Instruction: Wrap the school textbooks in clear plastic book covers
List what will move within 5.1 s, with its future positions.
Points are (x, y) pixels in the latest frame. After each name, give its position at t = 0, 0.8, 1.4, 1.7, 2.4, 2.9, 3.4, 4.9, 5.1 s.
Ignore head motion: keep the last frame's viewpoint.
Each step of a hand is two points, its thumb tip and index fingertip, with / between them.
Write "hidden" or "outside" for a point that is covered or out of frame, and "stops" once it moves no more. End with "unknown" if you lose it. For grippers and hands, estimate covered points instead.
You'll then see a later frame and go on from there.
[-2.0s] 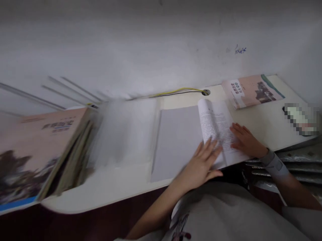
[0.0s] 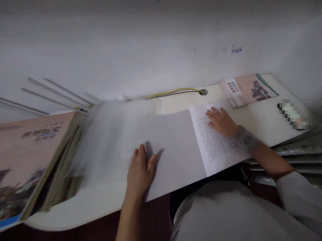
white and green calligraphy textbook: (197, 143) (197, 144) (196, 144) (199, 144) (202, 144) (223, 132) (223, 131) (220, 132) (221, 134)
clear plastic book cover: (191, 144) (192, 144) (191, 145) (192, 145) (186, 141) (186, 141) (186, 141) (186, 141) (180, 144)
left hand: (155, 157)/(144, 145) (155, 158)/(144, 146) (152, 156)/(146, 148) (144, 155)/(141, 149) (165, 134)/(163, 143) (202, 143)/(197, 135) (206, 150)/(200, 136) (217, 134)/(221, 146) (196, 147)/(189, 139)
right hand: (209, 126)/(206, 117) (208, 133)/(206, 122) (222, 159)/(219, 148) (203, 168)/(200, 154) (208, 157)/(200, 145) (249, 125)/(244, 121) (243, 129)/(240, 124) (216, 153)/(209, 134) (209, 151)/(202, 138)

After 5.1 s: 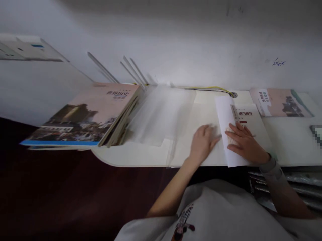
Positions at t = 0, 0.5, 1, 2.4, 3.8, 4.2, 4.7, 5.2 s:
white and green calligraphy textbook: (244, 134) (236, 132) (234, 134) (230, 136) stops
clear plastic book cover: (206, 131) (196, 132) (199, 132) (204, 135) (202, 134) (202, 133) (205, 133) (209, 136)
left hand: (219, 138)/(213, 130) (195, 139)/(193, 128) (202, 144)/(196, 130) (199, 145)/(204, 137) (201, 149)/(205, 140) (201, 148)/(205, 141) (203, 149)/(206, 139) (223, 166)/(229, 157)
right hand: (229, 145)/(225, 133) (207, 140)/(206, 131) (205, 144)/(201, 136) (211, 113)/(210, 105) (198, 115)/(196, 107) (195, 117)/(192, 108) (218, 107)/(219, 100) (219, 111)/(219, 101)

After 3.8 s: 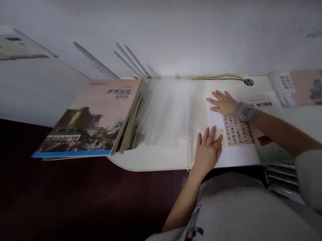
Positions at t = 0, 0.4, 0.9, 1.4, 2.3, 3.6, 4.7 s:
clear plastic book cover: (219, 131) (219, 130) (224, 130) (228, 133) (228, 133) (228, 133) (226, 132)
left hand: (219, 146)/(222, 137) (219, 145)/(222, 137) (222, 146)/(225, 136) (246, 164)/(251, 154) (236, 167)/(242, 157) (235, 166)/(241, 156) (185, 140)/(187, 146)
right hand: (211, 109)/(207, 99) (207, 110)/(203, 101) (234, 98)/(234, 89) (235, 102)/(234, 91) (233, 113)/(228, 100) (231, 118)/(227, 101) (238, 158)/(240, 132)

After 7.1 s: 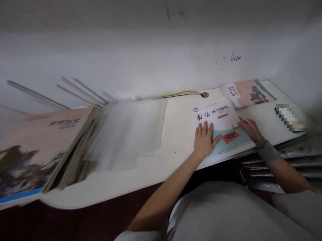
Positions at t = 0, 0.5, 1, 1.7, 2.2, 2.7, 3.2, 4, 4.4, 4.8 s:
white and green calligraphy textbook: (222, 131) (221, 133) (221, 133) (210, 143) (206, 144) (205, 142) (205, 137) (202, 140) (201, 141) (205, 141)
clear plastic book cover: (223, 131) (223, 133) (221, 134) (210, 143) (206, 144) (205, 141) (205, 137) (203, 139) (202, 141) (206, 141)
left hand: (220, 136)/(212, 124) (212, 122)/(207, 112) (198, 115)/(196, 107) (175, 136)/(168, 138) (179, 121)/(175, 126) (174, 119)/(173, 119) (194, 138)/(186, 125) (184, 146)/(176, 136) (202, 148)/(198, 135) (196, 139)/(192, 128)
right hand: (238, 123)/(240, 128) (255, 123)/(253, 120) (234, 127)/(236, 119) (218, 124)/(221, 118) (232, 120)/(238, 127) (226, 112)/(227, 112) (223, 109)/(221, 109) (226, 144)/(223, 133) (207, 146)/(204, 135) (215, 131)/(214, 120)

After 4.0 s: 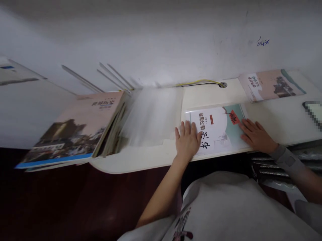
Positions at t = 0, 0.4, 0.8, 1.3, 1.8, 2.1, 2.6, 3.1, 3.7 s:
left hand: (200, 133)/(193, 123) (217, 137)/(214, 125) (213, 127)/(208, 117) (208, 117)/(204, 109) unknown
right hand: (242, 135)/(239, 124) (223, 135)/(220, 125) (232, 121)/(232, 111) (222, 120)/(221, 108) (226, 117)/(226, 106) (226, 115)/(225, 105) (231, 106)/(230, 102) (240, 100)/(245, 106) (221, 116)/(219, 108)

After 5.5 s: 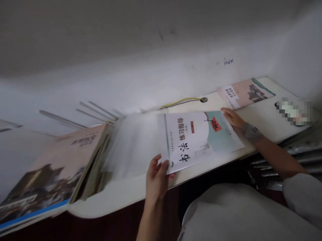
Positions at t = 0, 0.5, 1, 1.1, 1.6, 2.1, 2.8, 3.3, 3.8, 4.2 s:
white and green calligraphy textbook: (200, 137) (241, 86) (245, 87) (244, 88) (244, 92) stops
clear plastic book cover: (200, 137) (241, 86) (245, 87) (244, 88) (244, 92) stops
clear plastic book cover: hidden hidden hidden hidden hidden (140, 141) (142, 143) (147, 140) (189, 141) (202, 148)
left hand: (170, 160)/(164, 156) (218, 106)/(214, 102) (231, 98)/(226, 96) (230, 99)/(227, 97) (222, 100)/(220, 96) (162, 138)/(157, 138) (132, 148)/(130, 137) (118, 138)/(107, 117) (173, 141)/(166, 130) (216, 148)/(204, 132)
right hand: (223, 114)/(219, 110) (219, 119)/(217, 120) unknown

